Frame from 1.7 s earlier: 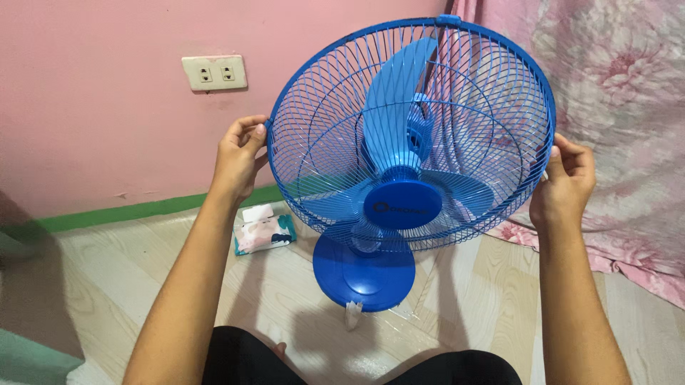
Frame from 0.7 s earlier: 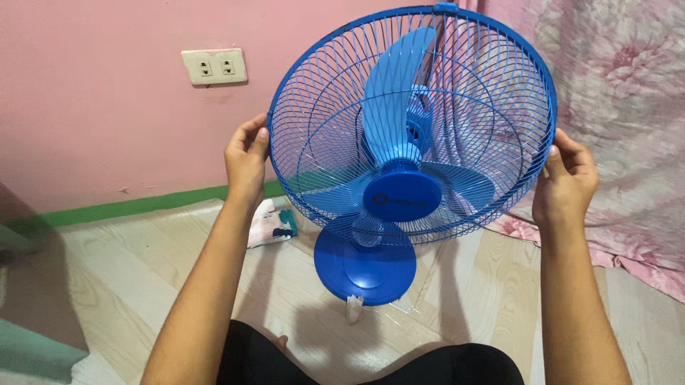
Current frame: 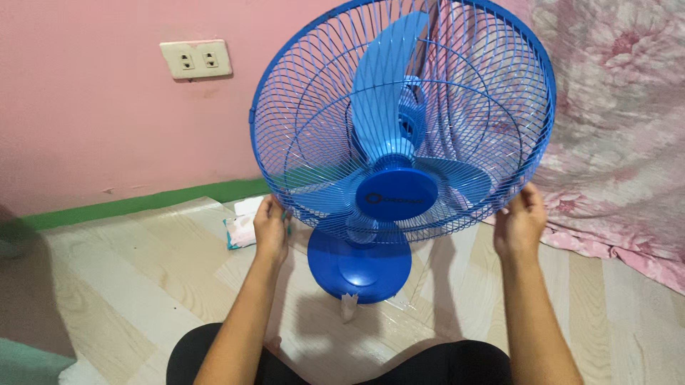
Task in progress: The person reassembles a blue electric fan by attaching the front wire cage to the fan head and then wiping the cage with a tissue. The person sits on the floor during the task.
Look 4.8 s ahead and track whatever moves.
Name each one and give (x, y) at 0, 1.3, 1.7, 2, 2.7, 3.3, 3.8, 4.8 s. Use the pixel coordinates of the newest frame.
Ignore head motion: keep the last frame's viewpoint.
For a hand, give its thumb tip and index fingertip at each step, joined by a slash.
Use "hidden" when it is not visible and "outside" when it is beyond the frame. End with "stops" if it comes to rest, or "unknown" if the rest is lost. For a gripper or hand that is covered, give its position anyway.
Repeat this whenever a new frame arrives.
left hand: (275, 197)/(282, 192) (284, 206)/(285, 202) (283, 207)/(284, 203) (284, 205)/(283, 202) (283, 208)/(283, 203) (284, 210)/(283, 204) (284, 208)/(284, 205) (295, 220)/(298, 217)
right hand: (513, 188)/(517, 179) (444, 230)/(447, 219) (437, 230)/(440, 218) (439, 229)/(442, 219) (436, 231)/(440, 219) (436, 235)/(441, 225) (437, 235)/(444, 226) (502, 206)/(500, 201)

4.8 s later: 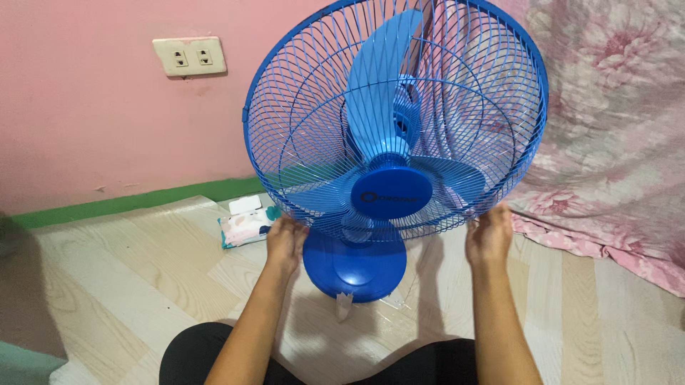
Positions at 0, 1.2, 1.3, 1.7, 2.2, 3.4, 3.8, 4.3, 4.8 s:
crumpled white tissue: (344, 306) (344, 306) (344, 306) (344, 306) (344, 306) (344, 306) (356, 286) (359, 286) (373, 262)
left hand: (291, 218)/(293, 216) (303, 222)/(304, 211) (303, 222)/(304, 211) (305, 221)/(306, 211) (284, 207)/(286, 201) (331, 248)/(329, 245) (353, 279)/(346, 271) (355, 284)/(353, 275) (360, 245)/(360, 248)
right hand: (498, 204)/(496, 199) (496, 192)/(501, 184) (496, 193)/(501, 184) (497, 194)/(502, 186) (496, 194)/(498, 189) (404, 253)/(403, 249) (358, 286)/(357, 277) (359, 289)/(362, 279) (378, 250)/(396, 247)

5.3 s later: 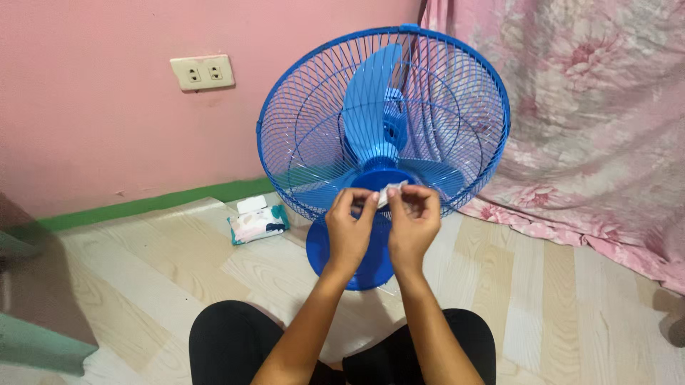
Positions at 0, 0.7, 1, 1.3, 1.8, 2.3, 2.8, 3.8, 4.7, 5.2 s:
crumpled white tissue: (389, 194) (406, 158) (407, 157) (428, 113) (440, 82) (423, 119) (441, 62) (445, 60) (445, 73) (444, 75)
left hand: (375, 194)/(369, 196) (333, 161)/(305, 136) (335, 160)/(297, 130) (335, 163)/(297, 131) (334, 162)/(295, 130) (335, 162)/(297, 129) (332, 165)/(295, 131) (293, 78)/(293, 72) (294, 81)/(295, 77) (294, 82)/(293, 79)
right hand: (394, 192)/(406, 190) (402, 175)/(413, 161) (402, 172)/(411, 158) (430, 130)/(437, 114) (444, 99)/(450, 85) (424, 137)/(430, 125) (448, 75)/(457, 68) (449, 62)/(460, 69) (451, 67)/(457, 76) (448, 70)/(455, 81)

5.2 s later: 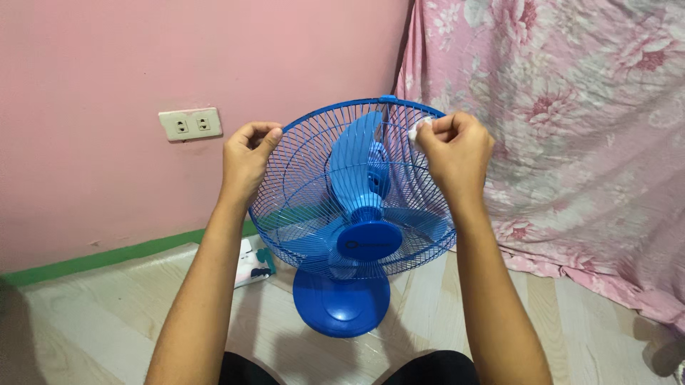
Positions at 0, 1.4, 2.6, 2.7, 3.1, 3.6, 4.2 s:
crumpled white tissue: (420, 132) (418, 148) (427, 130) (426, 132) (423, 154) (421, 167) (397, 205)
left hand: (281, 131)/(280, 128) (280, 132)/(279, 130) (279, 133)/(280, 131) (279, 133)/(280, 131) (278, 133)/(279, 132) (279, 133)/(278, 132) (270, 156)/(265, 149)
right hand: (423, 123)/(430, 132) (419, 140)/(429, 153) (432, 118)/(442, 130) (432, 125)/(442, 136) (425, 148)/(432, 161) (421, 166)/(428, 176) (395, 206)/(404, 210)

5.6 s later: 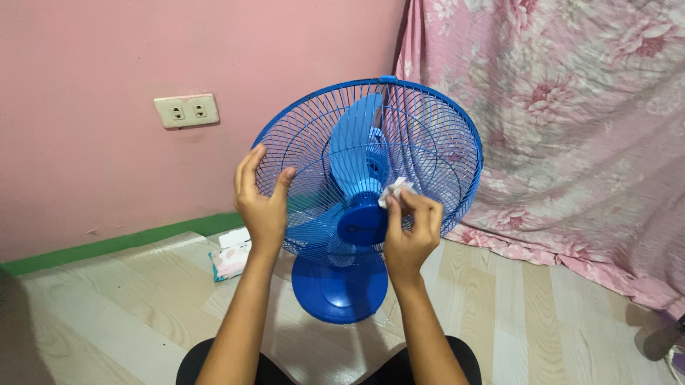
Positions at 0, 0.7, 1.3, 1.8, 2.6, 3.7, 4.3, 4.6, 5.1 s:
crumpled white tissue: (395, 191) (402, 179) (394, 194) (411, 155) (389, 200) (382, 171) (374, 199) (377, 194) (383, 153)
left hand: (294, 168)/(264, 148) (296, 188)/(259, 168) (297, 196)/(258, 170) (297, 196)/(257, 170) stops
right hand: (393, 199)/(403, 193) (399, 187)/(409, 182) (392, 198)/(401, 192) (408, 162)/(422, 154) (385, 207)/(394, 199) (381, 180)/(387, 170) (374, 205)/(379, 200) (377, 200)/(382, 193) (384, 160)/(389, 152)

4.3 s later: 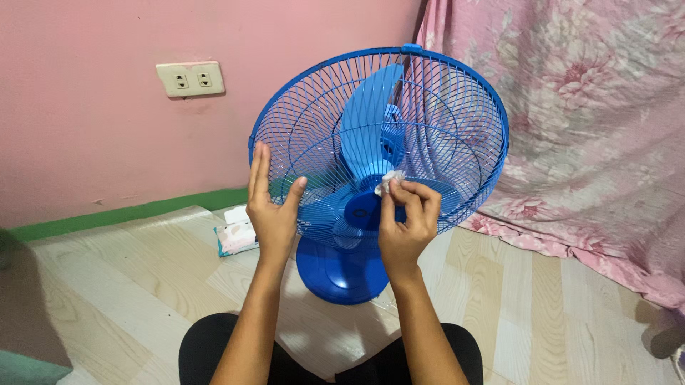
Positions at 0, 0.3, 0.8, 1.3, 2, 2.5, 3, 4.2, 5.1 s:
crumpled white tissue: (389, 182) (392, 176) (401, 131) (392, 172) (400, 148) (394, 163) (393, 176) (401, 178) (382, 131)
right hand: (388, 188)/(393, 182) (391, 183)/(397, 175) (402, 139)/(408, 130) (391, 179)/(397, 173) (398, 154)/(406, 146) (393, 171)/(401, 163) (394, 187)/(402, 174) (422, 200)/(425, 189) (459, 193)/(479, 177)

